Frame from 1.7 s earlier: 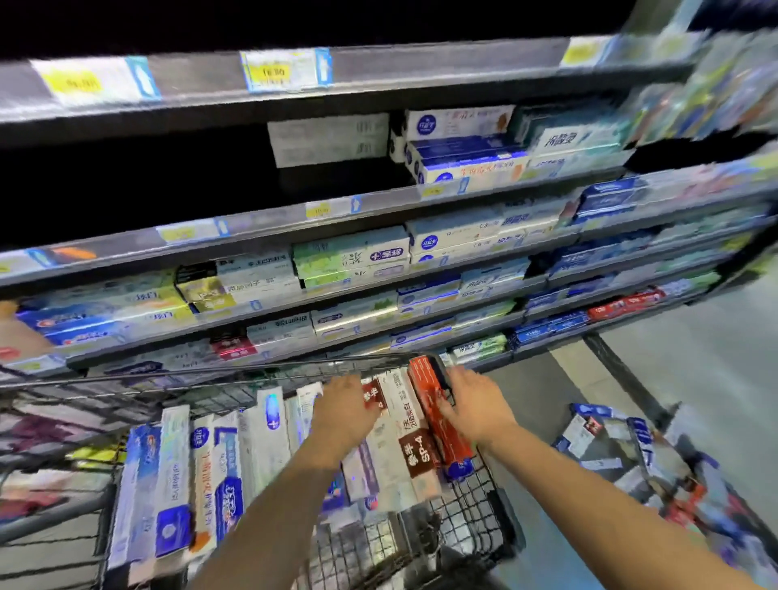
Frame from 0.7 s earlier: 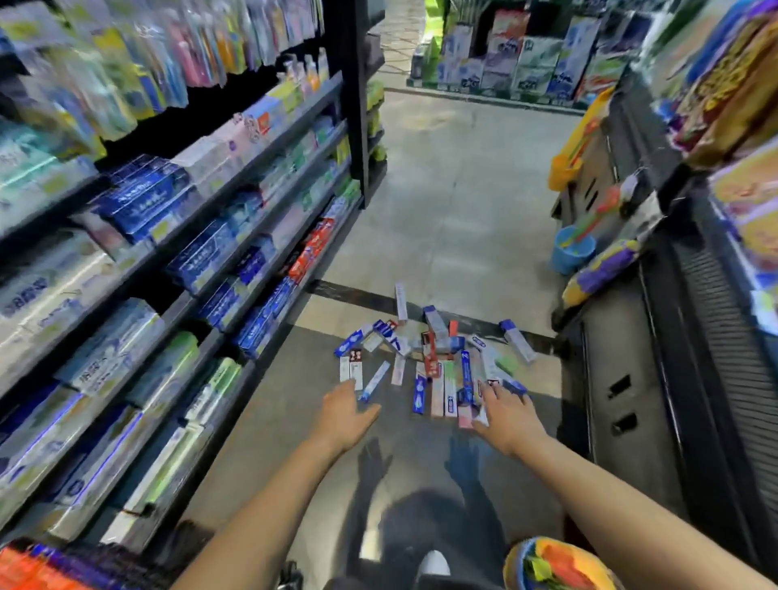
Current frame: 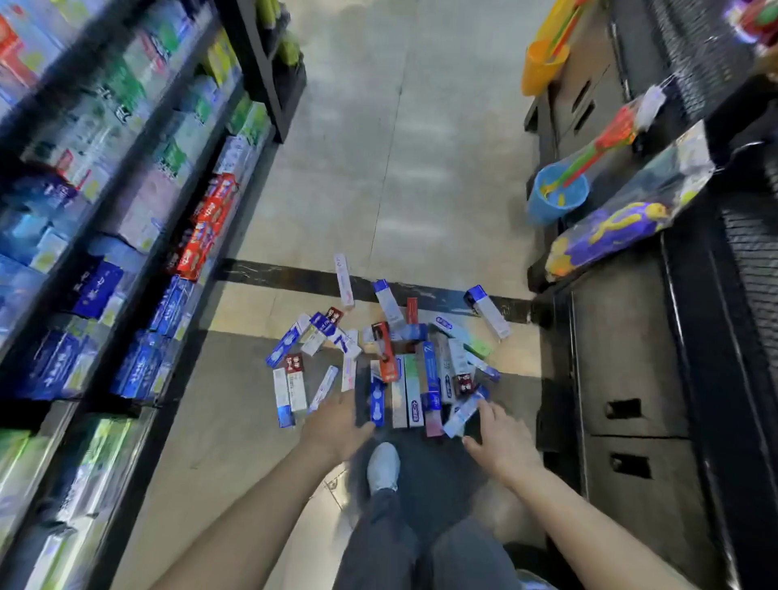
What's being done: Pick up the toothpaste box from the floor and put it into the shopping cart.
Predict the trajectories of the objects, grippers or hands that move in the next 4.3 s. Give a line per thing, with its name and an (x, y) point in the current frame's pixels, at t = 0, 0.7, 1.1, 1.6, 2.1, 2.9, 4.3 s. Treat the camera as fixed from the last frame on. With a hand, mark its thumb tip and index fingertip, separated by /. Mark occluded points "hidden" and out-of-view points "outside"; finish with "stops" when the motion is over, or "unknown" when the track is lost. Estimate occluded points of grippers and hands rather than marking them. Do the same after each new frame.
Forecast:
red Colgate toothpaste box: (384, 350) (384, 350) (384, 349) (381, 337) (366, 267) (251, 557) hidden
shiny blue toothpaste box: (429, 371) (429, 371) (426, 367) (441, 337) (478, 267) (513, 426) hidden
left hand: (381, 420)/(363, 402) (394, 380)/(383, 377) (397, 362)/(380, 360) (399, 352)/(381, 355) (388, 301)/(368, 292) (314, 540)/(281, 529) unknown
right hand: (462, 434)/(478, 400) (424, 395)/(438, 374) (424, 385)/(434, 381) (440, 352)/(452, 351) (471, 292)/(493, 289) (491, 427)/(520, 396) outside

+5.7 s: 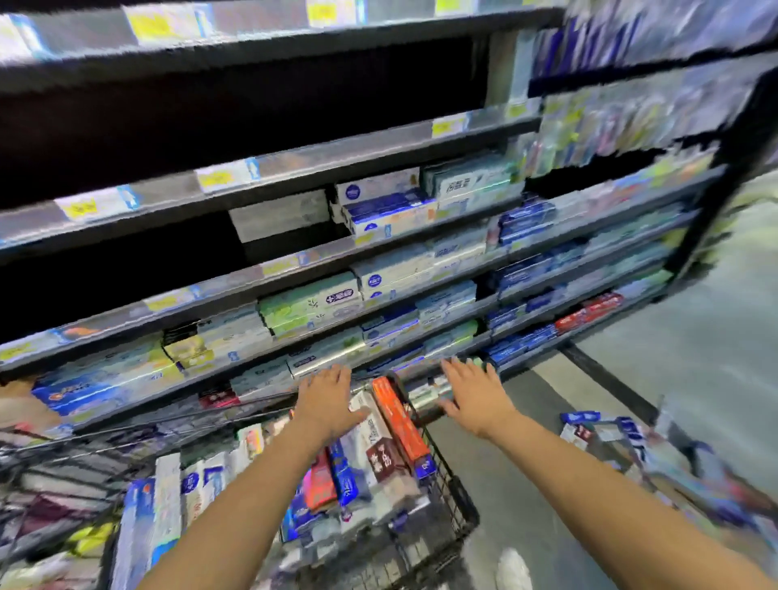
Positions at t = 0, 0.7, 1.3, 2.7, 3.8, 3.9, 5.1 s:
white and peach Saky toothpaste box: (675, 538) (675, 538) (675, 538) (672, 534) (715, 451) (731, 429) (618, 435)
white and green Saky toothpaste box: (697, 552) (697, 552) (697, 552) (690, 549) (773, 487) outside (746, 456)
left hand: (372, 403)/(347, 358) (689, 439)/(664, 398) (742, 451)/(722, 438) (681, 544)/(667, 533) (729, 455)/(715, 447) (747, 433)/(728, 426) (630, 435)/(603, 427)
right hand: (440, 398)/(443, 355) outside outside (668, 562)/(682, 569) (760, 496)/outside outside (728, 494)/(730, 494)

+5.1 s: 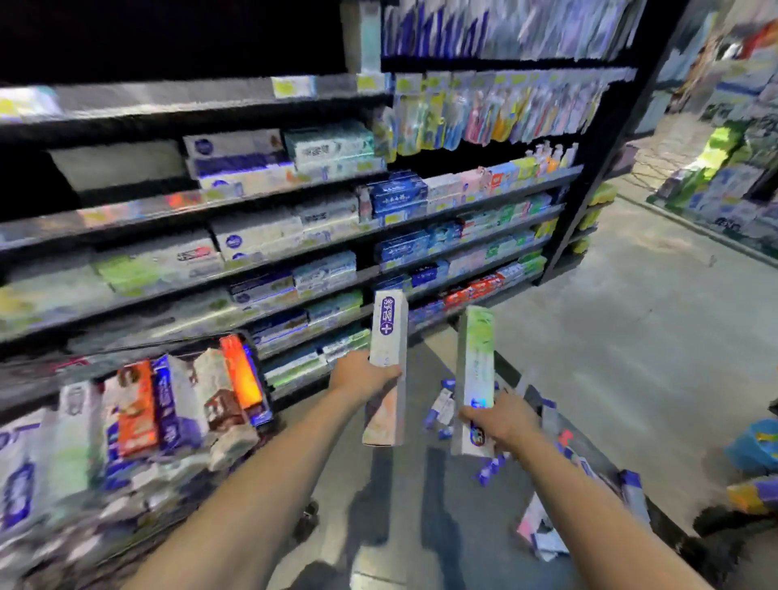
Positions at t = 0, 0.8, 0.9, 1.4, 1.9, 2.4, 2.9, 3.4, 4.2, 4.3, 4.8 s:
white and peach Saky toothpaste box: (387, 367) outside outside outside outside outside stops
white and green Saky toothpaste box: (477, 381) (6, 447) outside (3, 461) outside stops
left hand: (398, 367)/(387, 364) outside outside outside outside outside (247, 397)/(255, 354) (422, 397)/(420, 362) (464, 345)/(458, 332) (461, 357)/(455, 346) (446, 411)/(439, 401)
right hand: (464, 412)/(471, 413) outside/(4, 482) outside outside outside/(13, 431) (50, 412)/(79, 366) (351, 447)/(379, 406) (524, 465)/(548, 435) (509, 370)/(520, 365) (507, 379)/(517, 375) (493, 410)/(509, 403)

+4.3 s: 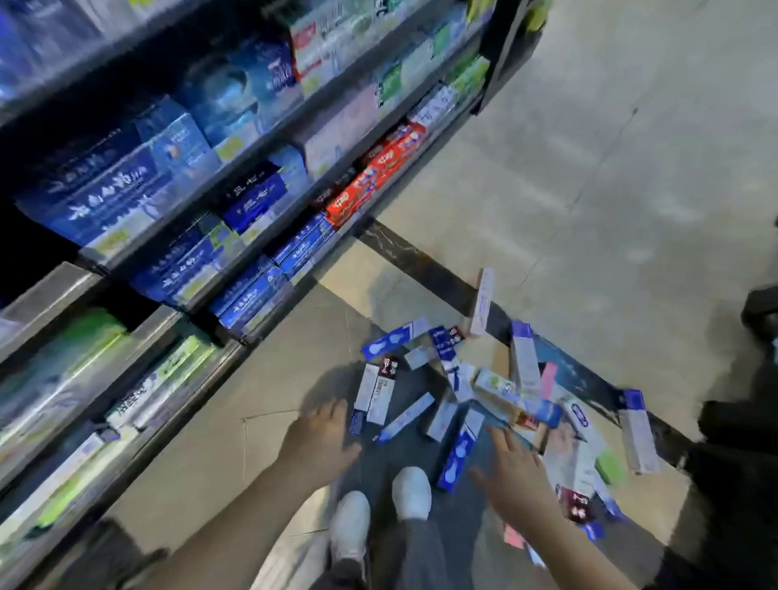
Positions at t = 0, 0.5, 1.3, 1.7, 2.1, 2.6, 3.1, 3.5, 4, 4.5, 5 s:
white toothpaste box with dark blue end: (362, 399) (366, 390) (349, 348) (328, 331) (267, 544) hidden hidden hidden hidden hidden hidden
blue and white Crest 7 toothpaste box: (451, 362) (448, 361) (426, 327) (489, 335) outside hidden hidden hidden hidden hidden hidden
left hand: (360, 440)/(344, 393) (374, 417)/(360, 396) (358, 378)/(342, 357) (342, 424)/(308, 364) outside unknown
right hand: (469, 463)/(486, 423) (445, 390)/(467, 364) (425, 362)/(440, 348) (478, 408)/(517, 379) outside unknown

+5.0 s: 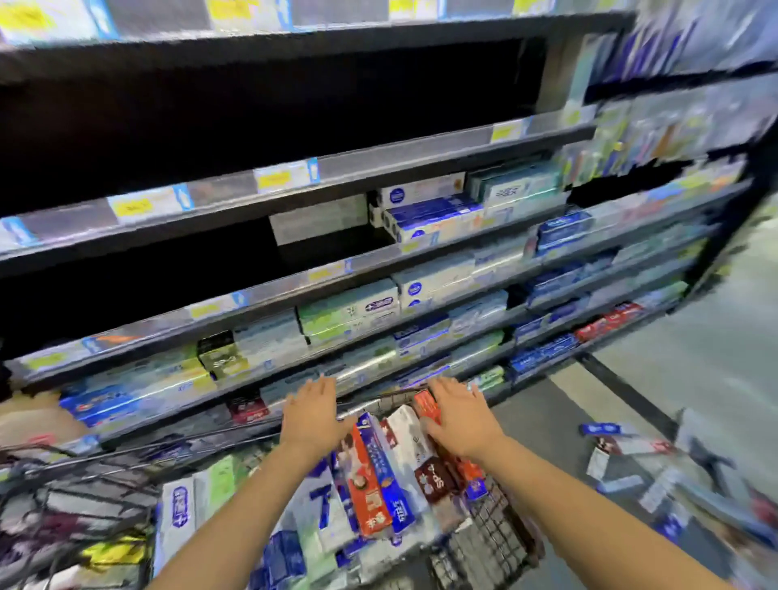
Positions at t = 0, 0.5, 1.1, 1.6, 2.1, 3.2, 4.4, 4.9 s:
white and maroon SP-4 toothpaste box: (599, 459) (599, 459) (599, 459) (599, 459) (599, 459) (601, 455) (741, 365) (755, 352)
pale pink toothpaste box: (660, 489) (660, 489) (660, 489) (660, 489) (660, 489) (664, 486) outside outside
left hand: (359, 410)/(332, 373) (574, 391)/(543, 345) (703, 396)/(671, 363) (700, 362)/(679, 350) (640, 411)/(623, 403) (608, 464)/(597, 453) (767, 367)/(745, 360) outside/(769, 357)
right hand: (420, 415)/(428, 374) (677, 443)/(686, 408) outside outside (714, 461)/(730, 466) (653, 494)/(664, 500) outside outside

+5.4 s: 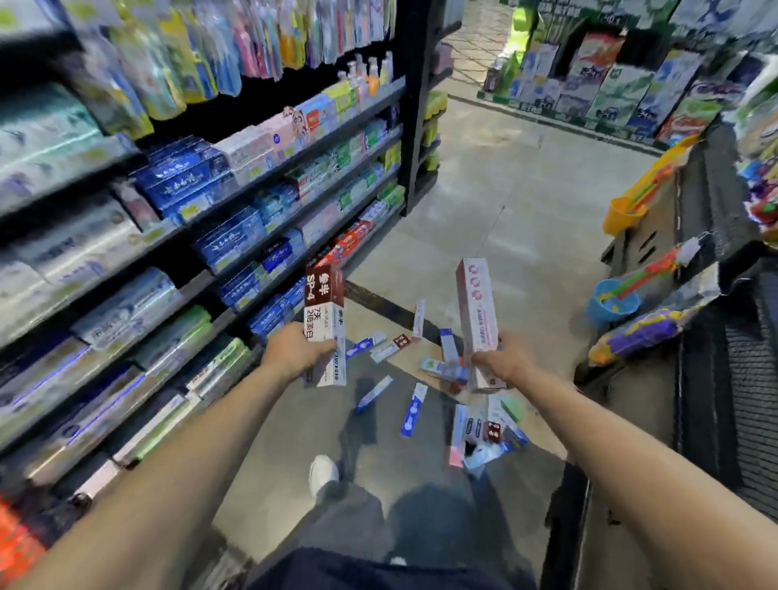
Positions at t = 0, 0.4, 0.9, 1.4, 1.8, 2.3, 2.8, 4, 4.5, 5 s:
white and maroon SP-4 toothpaste box: (323, 326) (150, 406) outside outside outside outside outside hidden hidden hidden
pale pink toothpaste box: (480, 324) (294, 360) outside outside outside outside outside hidden hidden hidden
left hand: (333, 345)/(327, 342) (141, 445)/(146, 427) outside outside outside outside outside (353, 383)/(337, 351) (363, 338)/(355, 327) (371, 376)/(364, 369)
right hand: (467, 359)/(483, 342) (299, 403)/(309, 378) outside outside outside outside outside (472, 429)/(489, 411) (436, 376)/(450, 375) (416, 401)/(432, 401)

